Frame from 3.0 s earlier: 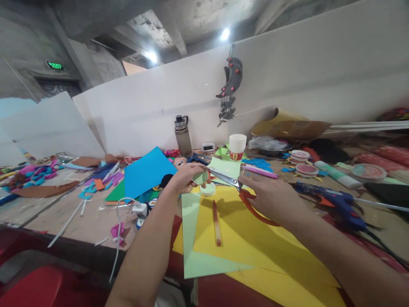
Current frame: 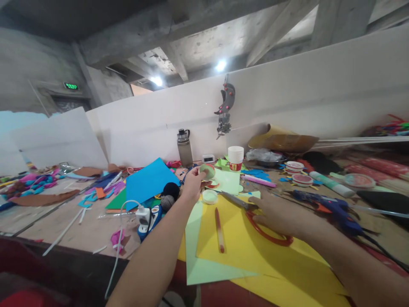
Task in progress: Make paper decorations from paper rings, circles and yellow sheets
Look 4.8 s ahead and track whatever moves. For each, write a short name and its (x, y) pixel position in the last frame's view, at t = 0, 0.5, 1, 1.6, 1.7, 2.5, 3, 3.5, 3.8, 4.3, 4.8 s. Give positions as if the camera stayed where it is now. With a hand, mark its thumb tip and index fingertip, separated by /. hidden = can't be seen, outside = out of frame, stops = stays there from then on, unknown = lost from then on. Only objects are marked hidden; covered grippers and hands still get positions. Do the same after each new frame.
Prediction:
red-handled scissors: (249, 209) (245, 192) (247, 189) (235, 191) (235, 191) (239, 188) (240, 188) (242, 187) stops
left hand: (211, 169)/(206, 169) (209, 171)/(203, 167) (212, 170)/(209, 170) (208, 169)/(200, 163) (206, 168)/(204, 163) (204, 163)/(211, 162) (202, 162)/(211, 162) (201, 160)/(208, 164) (205, 162)/(213, 165) (205, 160)/(212, 167) (203, 159)/(212, 166)
right hand: (256, 215)/(252, 209) (250, 202)/(242, 189) (244, 193)/(238, 175) (239, 198)/(235, 186) (239, 197)/(236, 187) (241, 194)/(238, 183) (244, 193)/(239, 182) (244, 191)/(239, 179) stops

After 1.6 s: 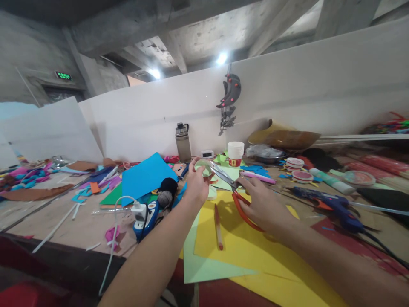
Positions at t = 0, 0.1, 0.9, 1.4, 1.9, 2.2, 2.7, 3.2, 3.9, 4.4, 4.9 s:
red paper ring with green circle: (204, 168) (205, 169) (212, 168) (213, 167) (211, 167) (214, 168) (213, 168) stops
red-handled scissors: (235, 187) (234, 187) (238, 185) (240, 184) (242, 183) (243, 182) (242, 182) (243, 181) (243, 182) stops
left hand: (207, 165)/(199, 158) (206, 163)/(203, 158) (203, 158)/(210, 157) (201, 157)/(210, 157) (200, 155)/(208, 159) (205, 157)/(212, 161) (204, 155)/(212, 162) (203, 153)/(211, 161) (206, 154)/(218, 163) (202, 151)/(215, 163) (206, 153)/(219, 164)
right hand: (238, 194)/(235, 182) (238, 193)/(236, 183) (241, 190)/(237, 179) (244, 189)/(238, 178) (244, 187)/(239, 175) (245, 186)/(241, 173) (246, 188)/(240, 174) (247, 186)/(241, 173) (250, 188)/(241, 174) stops

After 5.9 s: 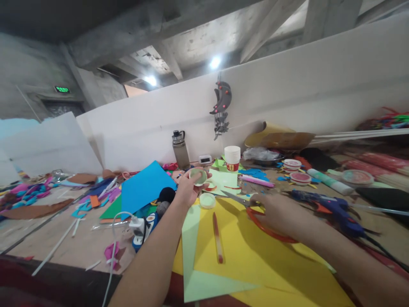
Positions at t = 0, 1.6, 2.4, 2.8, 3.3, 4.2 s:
red-handled scissors: (249, 206) (245, 214) stops
blue hot glue gun: (328, 207) (291, 169) (258, 175) (247, 178) stops
right hand: (255, 210)/(250, 206) (271, 177)/(281, 172) unknown

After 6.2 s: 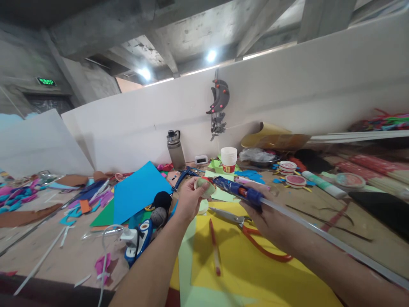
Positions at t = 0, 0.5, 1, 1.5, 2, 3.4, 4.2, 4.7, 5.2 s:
left hand: (210, 183)/(206, 184) (209, 182)/(206, 184) (208, 181)/(204, 183) (204, 179)/(201, 181) (202, 178)/(199, 181) (202, 177)/(198, 179) (201, 178)/(195, 180) (207, 180)/(202, 181) (211, 186)/(205, 185)
right hand: (242, 201)/(239, 185) (245, 200)/(239, 185) (244, 201)/(240, 186) (244, 201)/(238, 188) (244, 202)/(237, 189) (243, 203)/(236, 190) (243, 201)/(239, 195) (245, 200)/(240, 186) (245, 200)/(238, 188)

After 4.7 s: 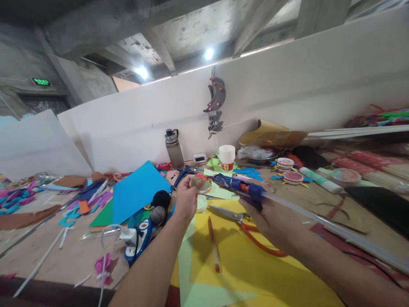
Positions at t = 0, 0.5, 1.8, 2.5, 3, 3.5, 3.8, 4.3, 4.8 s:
red paper ring with green circle: (200, 182) (201, 184) (199, 182) (200, 183) (204, 184) (211, 186) (215, 189) (217, 191) (218, 191)
blue hot glue gun: (242, 187) (242, 189) hidden (331, 200) (329, 203) (327, 207) stops
left hand: (205, 179)/(200, 180) (209, 184)/(204, 183) (205, 179)/(201, 176) (207, 181)/(202, 178) (209, 181)/(205, 178) (215, 183)/(210, 181) (221, 188)/(216, 186) stops

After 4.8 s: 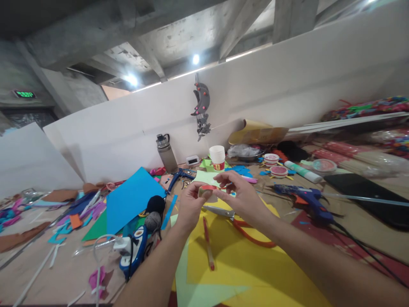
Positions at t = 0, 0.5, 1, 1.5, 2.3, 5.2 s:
red paper ring with green circle: (208, 192) (211, 192) (210, 192) (209, 191) (209, 190) (190, 187)
left hand: (212, 190)/(208, 188) (212, 189)/(209, 188) (213, 188)/(210, 186) (214, 189)/(207, 185) (214, 190)/(207, 187) (196, 183)/(191, 183)
right hand: (214, 188)/(215, 181) (216, 186)/(218, 176) (217, 184)/(221, 172) (218, 182)/(221, 174) (217, 186)/(218, 179) unknown

